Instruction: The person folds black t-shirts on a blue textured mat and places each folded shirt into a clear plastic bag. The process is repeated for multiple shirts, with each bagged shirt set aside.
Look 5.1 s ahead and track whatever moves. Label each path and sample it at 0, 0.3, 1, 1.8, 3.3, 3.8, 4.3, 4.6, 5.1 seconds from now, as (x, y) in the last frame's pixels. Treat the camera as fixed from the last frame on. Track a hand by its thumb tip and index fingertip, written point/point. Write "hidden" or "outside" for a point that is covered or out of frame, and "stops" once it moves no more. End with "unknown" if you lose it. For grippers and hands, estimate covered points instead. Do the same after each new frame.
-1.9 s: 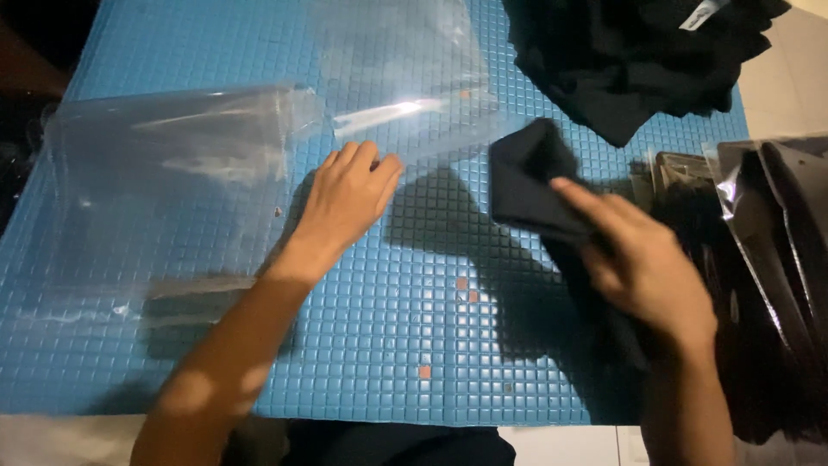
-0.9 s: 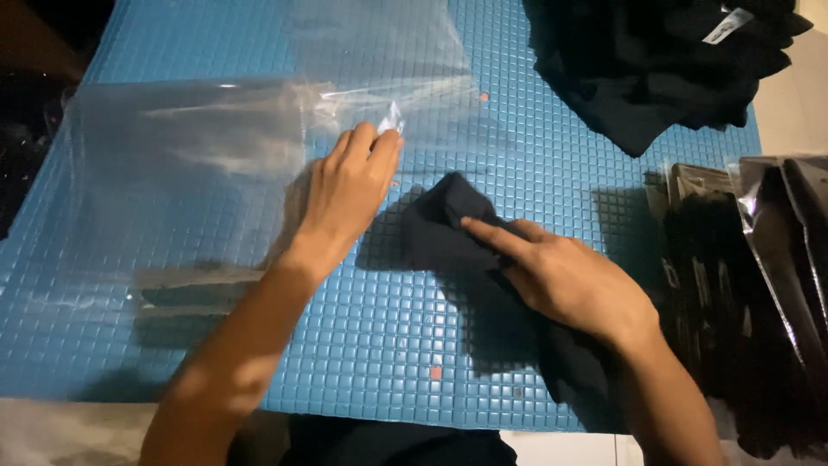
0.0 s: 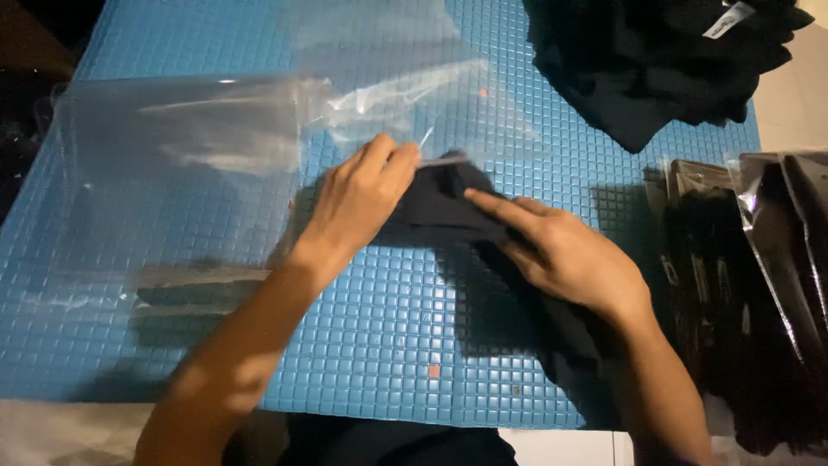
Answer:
folded black t-shirt: (498, 246) (502, 225) (475, 205) (479, 209) (473, 161) (464, 159) (457, 151) (456, 147) (430, 110)
clear plastic bag: (408, 80) (422, 84) (451, 113) (444, 81) (460, 102) (460, 100) (442, 101) (445, 107) (433, 113)
left hand: (411, 155)/(407, 163) (426, 169)/(429, 168) (420, 185)/(462, 172) (393, 167)/(382, 127) (426, 223)/(441, 176) (425, 200)/(422, 168) (402, 224)/(410, 148) (401, 211)/(430, 161) (390, 216)/(431, 175)
right hand: (506, 242)/(469, 192) (505, 224)/(479, 167) (473, 186)/(476, 124) (476, 177)/(471, 139) (483, 122)/(488, 76) (475, 97)/(483, 69) (459, 150)/(449, 110) (446, 153)/(433, 100) (387, 115)/(384, 58)

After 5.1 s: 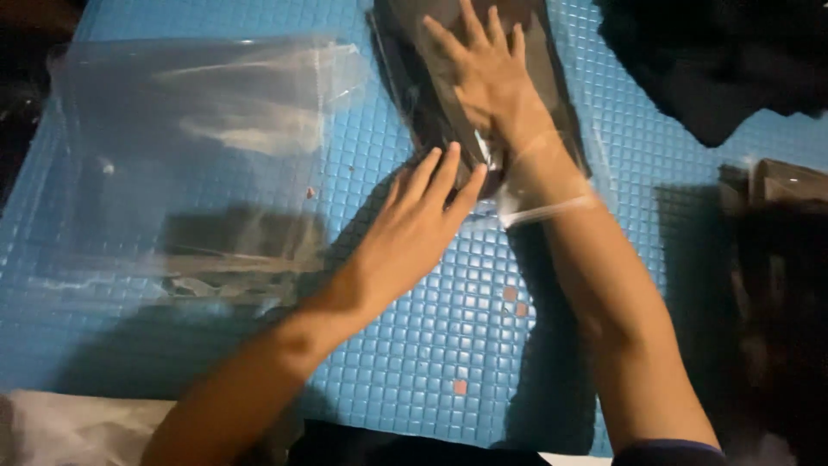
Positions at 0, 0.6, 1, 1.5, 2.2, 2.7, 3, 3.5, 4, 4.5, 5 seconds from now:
folded black t-shirt: (479, 84) (471, 80) (503, 81) (543, 107) (539, 106) (539, 106) (539, 101) (531, 92) (546, 95) (538, 97) (524, 100)
clear plastic bag: (485, 91) (472, 87) (511, 104) (549, 135) (543, 128) (542, 129) (545, 126) (541, 126) (547, 124) (540, 121) (533, 127)
left hand: (428, 211)/(480, 168) (440, 211)/(473, 157) (449, 220)/(496, 179) (491, 253)/(522, 217) (489, 248)/(519, 205) (477, 244)/(498, 228) (484, 242)/(502, 230) (499, 262)/(523, 211) (472, 253)/(491, 192) (491, 240)/(487, 192) (492, 242)/(510, 198)
right hand: (428, 89)/(429, 18) (375, 36)/outside (499, 43)/(528, 7) (482, 143)/(477, 94) (498, 142)/(483, 133) (466, 157)/(469, 94) (498, 102)/(516, 54) (531, 83)/(546, 40) (489, 170)/(501, 117) (466, 153)/(470, 104) (470, 72)/outside

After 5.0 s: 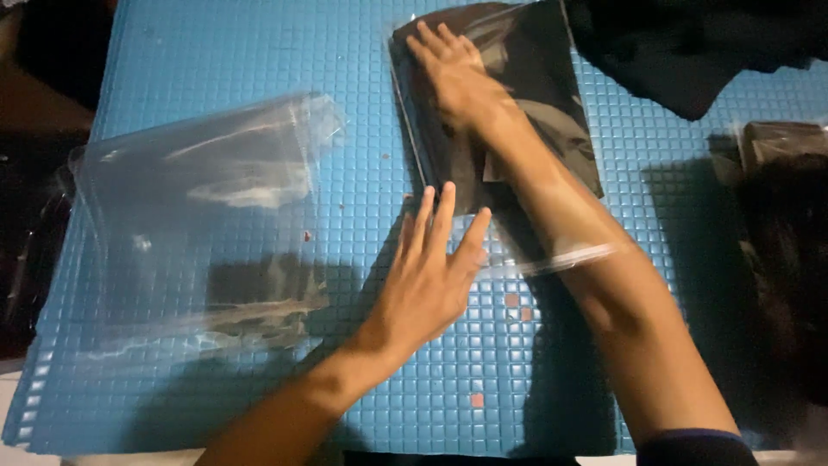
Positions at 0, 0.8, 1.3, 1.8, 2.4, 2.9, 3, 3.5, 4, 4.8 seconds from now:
folded black t-shirt: (495, 109) (490, 90) hidden hidden (491, 101) (502, 97) (500, 92) (507, 95) (517, 97) (514, 98)
clear plastic bag: (502, 136) (494, 119) (491, 127) (491, 115) (502, 131) (503, 130) (504, 124) (510, 126) stops
left hand: (477, 253)/(484, 209) (422, 225)/(432, 173) (412, 239)/(442, 182) (433, 230)/(437, 178) (448, 240)/(451, 192) (461, 242)/(452, 194) (460, 241)/(452, 194) (465, 245)/(457, 197) (449, 239)/(444, 241) (445, 236)/(452, 239)
right hand: (440, 93)/(411, 31) (436, 42)/(427, 41) unknown

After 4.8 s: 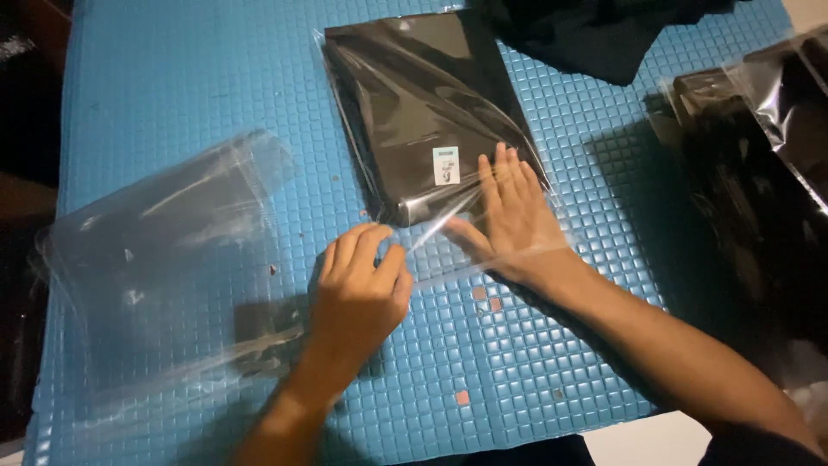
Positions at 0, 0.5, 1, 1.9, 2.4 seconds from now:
folded black t-shirt: (427, 114) (434, 126) (434, 126) (445, 180) (479, 235)
clear plastic bag: (437, 142) (443, 148) (446, 168) (467, 214) (508, 281)
left hand: (389, 256)/(396, 258) (391, 261)/(404, 256) (372, 234)/(373, 191) (371, 198)/(346, 184) (405, 216)/(392, 200)
right hand: (442, 230)/(476, 164) (444, 242)/(479, 169) (589, 179)/(591, 206) (548, 204)/(558, 187) (615, 277)/(598, 226)

